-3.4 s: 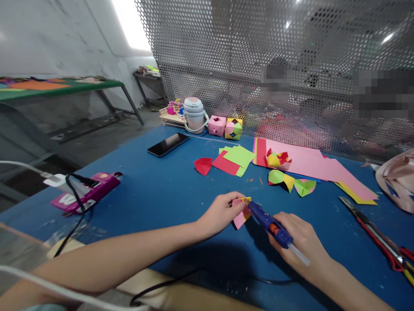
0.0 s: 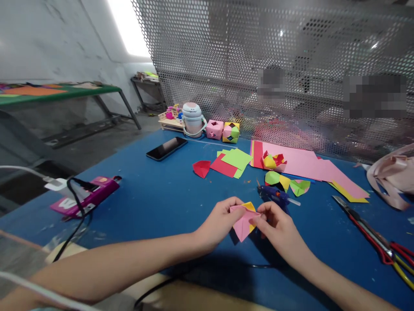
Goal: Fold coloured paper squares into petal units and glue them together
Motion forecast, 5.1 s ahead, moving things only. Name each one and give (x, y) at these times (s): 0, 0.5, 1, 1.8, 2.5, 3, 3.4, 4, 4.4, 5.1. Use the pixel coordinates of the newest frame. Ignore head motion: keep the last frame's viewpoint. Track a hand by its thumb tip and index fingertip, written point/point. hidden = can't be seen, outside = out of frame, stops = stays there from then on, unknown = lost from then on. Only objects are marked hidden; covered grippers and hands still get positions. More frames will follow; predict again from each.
pink and yellow paper petal: (244, 223) (247, 228) (247, 231) (250, 237) (247, 231) (248, 240) (249, 234) (247, 237) (248, 238) (245, 231)
left hand: (246, 208)/(245, 214) (250, 215)/(248, 218) (249, 217)/(248, 220) (251, 225)/(251, 224) (248, 217)/(248, 221) (250, 225)/(243, 231) (254, 220)/(245, 222) (251, 220)/(254, 227) (252, 221)/(256, 226) (247, 212)/(250, 219)
right hand: (253, 216)/(257, 215) (255, 218)/(258, 224) (256, 222)/(254, 221) (255, 223)/(254, 221) (257, 218)/(255, 225) (255, 222)/(253, 232) (256, 221)/(254, 230) (254, 222)/(256, 236) (254, 223)/(255, 235) (253, 223)/(251, 227)

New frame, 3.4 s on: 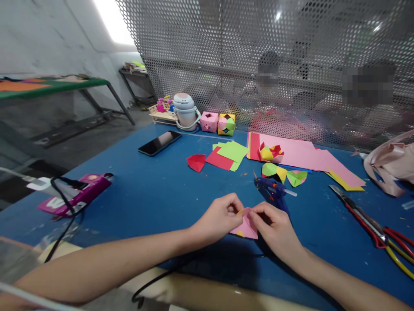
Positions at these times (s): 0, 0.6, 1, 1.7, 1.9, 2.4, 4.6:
blue hot glue gun: (272, 189) (272, 189) (272, 189) (272, 189) (272, 189) (272, 189) (262, 193)
pink and yellow paper petal: (246, 225) (244, 229) (245, 229) (242, 222) (244, 224) (245, 224) (202, 158)
left hand: (250, 211)/(242, 213) (247, 211)/(251, 218) (248, 212)/(253, 217) (244, 204)/(247, 211) (245, 203)/(249, 205) (249, 208)/(251, 215) (211, 148)/(203, 155)
right hand: (252, 213)/(250, 221) (250, 214)/(253, 227) (250, 215)/(252, 226) (250, 214)/(248, 218) (253, 213)/(254, 225) (257, 214)/(256, 223) (259, 207)/(270, 212)

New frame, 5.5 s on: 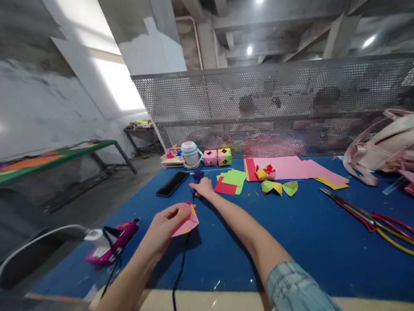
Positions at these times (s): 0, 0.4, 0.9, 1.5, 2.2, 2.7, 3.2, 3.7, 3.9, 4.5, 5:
pink and yellow paper petal: (186, 221) (200, 219) (260, 214) (279, 212) (267, 202) (272, 203) (272, 204) (273, 215) (274, 217) (271, 210) (258, 198)
red paper petal: hidden hidden (281, 215) (284, 206) (295, 207) stops
left hand: (193, 206)/(195, 207) (207, 209)/(208, 212) (264, 203)/(261, 211) (278, 204)/(277, 204) (264, 198)/(262, 199) (262, 202)/(265, 198) (259, 194)/(257, 190) (270, 204)/(273, 208) (270, 205)/(273, 211) (265, 204)/(265, 207) (255, 193)/(254, 193)
right hand: (191, 183)/(193, 182) (202, 193)/(205, 193) (274, 206)/(273, 210) (284, 205)/(285, 212) (294, 198)/(288, 193) (276, 198)/(277, 204) (279, 198)/(280, 207) (274, 204)/(273, 208) (275, 206)/(274, 210) (288, 190)/(283, 189) (295, 186)/(295, 190)

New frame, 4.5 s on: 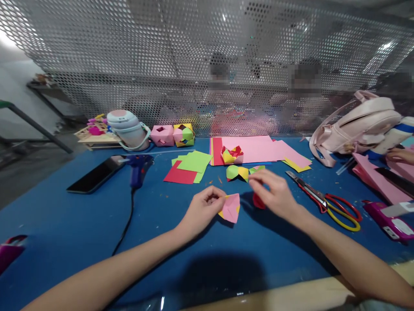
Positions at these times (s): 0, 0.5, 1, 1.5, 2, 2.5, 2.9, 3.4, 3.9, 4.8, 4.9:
pink and yellow paper petal: (230, 208) (219, 190) (219, 189) (215, 173) (222, 170) (222, 171) (212, 180) stops
red paper petal: (258, 201) (258, 201) (258, 201) (258, 201) (258, 201) (258, 201) (247, 206) (233, 200) (233, 200) (235, 203) (235, 203)
green paper petal: (257, 171) (257, 173) (264, 171) (263, 173) (262, 174) (261, 175) (261, 175) (260, 175) (247, 197) (260, 178) (266, 172)
left hand: (226, 199)/(225, 202) (216, 183)/(217, 183) (215, 181)/(219, 179) (211, 171)/(212, 170) (218, 172)/(217, 163) (213, 172)/(218, 171) (245, 206)/(243, 193) (230, 199)/(236, 190) (234, 197)/(239, 190) (232, 197)/(237, 193) (232, 198)/(238, 194)
right hand: (253, 183)/(248, 181) (263, 171)/(263, 175) (270, 168)/(270, 174) (247, 175)/(245, 169) (250, 170)/(248, 163) (272, 187)/(267, 184) (254, 198)/(251, 200) (265, 174)/(266, 174) (249, 191)/(247, 191) (265, 174)/(268, 182) (271, 170)/(275, 178)

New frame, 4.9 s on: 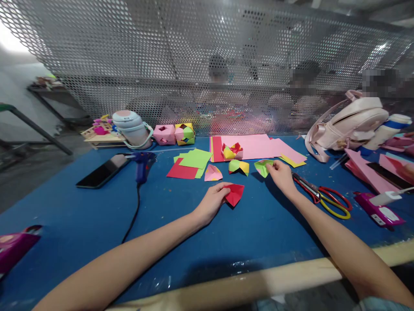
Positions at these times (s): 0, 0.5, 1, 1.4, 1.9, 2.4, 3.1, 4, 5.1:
pink and yellow paper petal: (213, 173) (213, 173) (214, 173) (223, 172) stops
red paper petal: (234, 194) (237, 196) (260, 185) (264, 183) stops
green paper square: hidden hidden hidden hidden (203, 172) (203, 172) (201, 171) (193, 182) (229, 206)
left hand: (232, 190)/(237, 187) (232, 194)/(237, 186) (209, 167)/(210, 159) (218, 171)/(225, 171) (212, 162)/(210, 156) unknown
right hand: (268, 165)/(271, 172) (252, 180)/(251, 178) (265, 180)/(263, 184) (257, 173)/(247, 172) (247, 180)/(240, 180) (223, 195)/(223, 198) (209, 175)/(209, 177) (211, 180)/(207, 182) (239, 198)/(239, 200)

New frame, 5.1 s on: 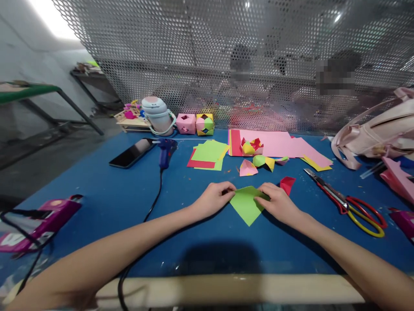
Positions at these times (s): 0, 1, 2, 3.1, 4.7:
green paper square: (248, 204) (248, 205) (244, 211) (244, 210) (247, 210)
left hand: (234, 193)/(236, 194) (235, 196)/(239, 192) (231, 199)/(233, 203) (228, 197)/(230, 203) (246, 231)/(241, 233)
right hand: (258, 196)/(257, 199) (255, 195)/(254, 194) (252, 220)/(250, 222) (252, 224)/(250, 227) (255, 232)/(255, 233)

